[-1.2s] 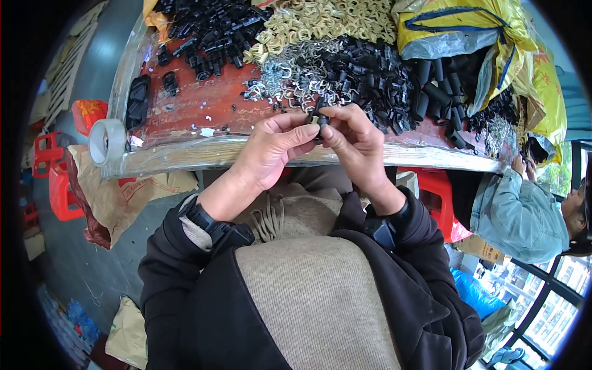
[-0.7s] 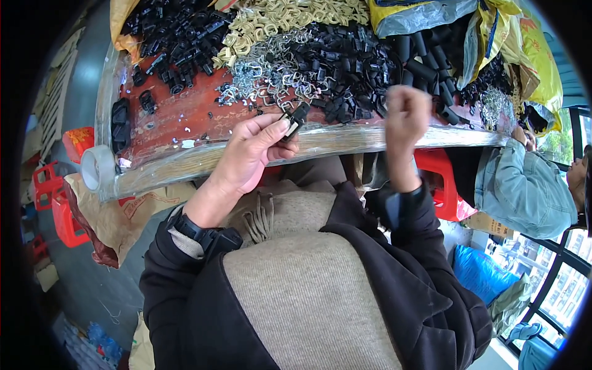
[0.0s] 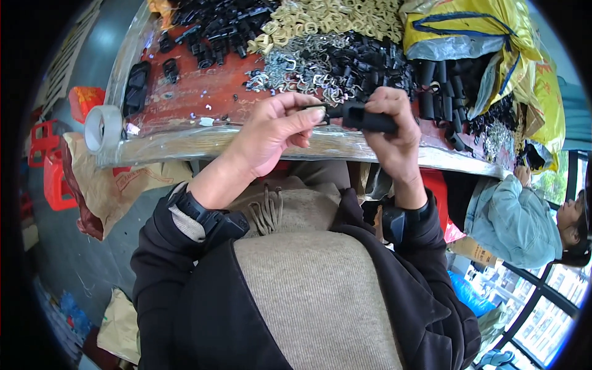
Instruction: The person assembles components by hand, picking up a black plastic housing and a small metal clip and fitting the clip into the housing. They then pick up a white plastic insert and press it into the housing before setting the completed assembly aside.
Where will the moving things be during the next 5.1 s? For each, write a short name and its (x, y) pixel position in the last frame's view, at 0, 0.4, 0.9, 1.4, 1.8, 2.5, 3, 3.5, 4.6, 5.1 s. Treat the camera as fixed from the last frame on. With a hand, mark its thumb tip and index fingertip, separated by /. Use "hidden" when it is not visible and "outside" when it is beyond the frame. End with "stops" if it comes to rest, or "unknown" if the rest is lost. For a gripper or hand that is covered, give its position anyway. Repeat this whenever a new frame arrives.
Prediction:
black tubular sleeve with slot: (369, 119) (343, 131) (330, 131) (389, 152) hidden hidden hidden hidden hidden hidden
small black plastic housing: (170, 70) (170, 70) (170, 70) (170, 70) (170, 70) (209, 81) (231, 108) (253, 100) (261, 99) (269, 110)
left hand: (316, 110)/(320, 102) (314, 124)/(320, 120) (321, 115)/(316, 96) (316, 129)/(310, 99) (167, 69)/(152, 54) (205, 86)/(206, 85) (246, 105)/(254, 98) (279, 106)/(284, 91) (296, 90)/(297, 102) (294, 92)/(293, 108)
right hand: (371, 126)/(370, 107) (350, 136)/(343, 121) (332, 162)/(337, 108) (385, 183)/(382, 124) (421, 196)/(422, 194) (315, 83)/(315, 77) (308, 85)/(311, 82) (310, 101)/(313, 105) (301, 103)/(299, 101) (299, 111)/(302, 106)

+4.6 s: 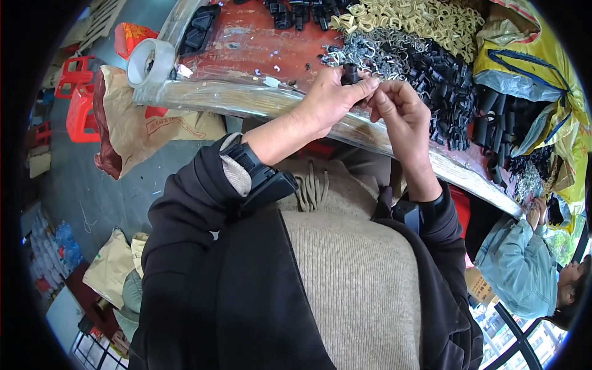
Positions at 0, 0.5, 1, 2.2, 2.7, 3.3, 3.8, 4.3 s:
small black plastic housing: (351, 78) (359, 91) (382, 102) (392, 133) (391, 110) (386, 79) (406, 69) (406, 79)
left hand: (378, 81)/(375, 92) (374, 82)/(368, 97) (370, 74)/(376, 94) (376, 123)/(384, 125) (372, 106)/(381, 108) (358, 85)/(369, 86) (372, 79)/(382, 78) (369, 86)/(380, 84)
right hand: (378, 95)/(376, 92) (374, 102)/(380, 98) (382, 112)/(385, 109) (380, 134)/(382, 131) (381, 118)/(384, 114) (408, 74)/(411, 73) (401, 86)/(391, 89) (394, 97)/(395, 101)

